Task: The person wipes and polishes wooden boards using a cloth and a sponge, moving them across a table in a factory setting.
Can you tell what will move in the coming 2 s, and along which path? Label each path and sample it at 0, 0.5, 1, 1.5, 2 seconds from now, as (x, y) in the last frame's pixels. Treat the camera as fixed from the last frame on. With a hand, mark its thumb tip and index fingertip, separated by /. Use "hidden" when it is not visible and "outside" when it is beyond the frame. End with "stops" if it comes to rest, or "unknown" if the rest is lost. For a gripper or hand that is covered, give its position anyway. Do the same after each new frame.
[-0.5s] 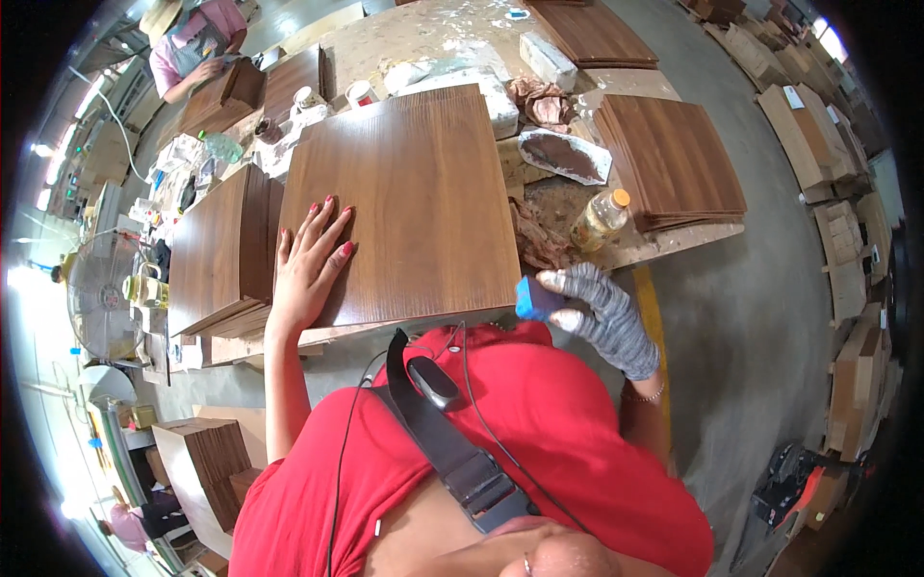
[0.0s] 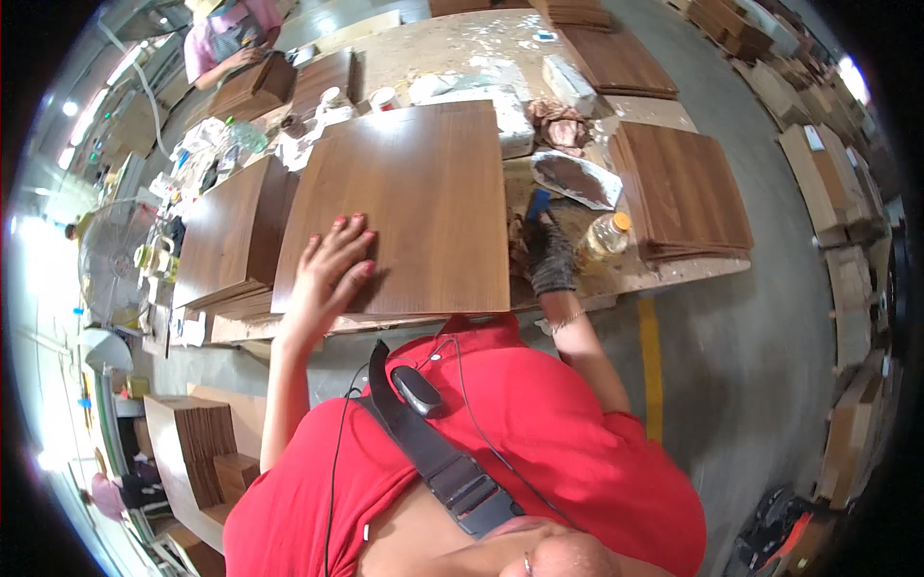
brown-stained cloth: (518, 248) (518, 248) (489, 244) (462, 241) (437, 238)
left hand: (367, 269)/(367, 234) (389, 344)/(395, 319) (263, 315)/(263, 277) (306, 306)/(299, 255) (317, 277)/(315, 238)
right hand: (541, 214)/(531, 209) (568, 201)/(568, 197) (545, 230)/(550, 224) (572, 230)/(584, 221) (446, 262)/(437, 227)

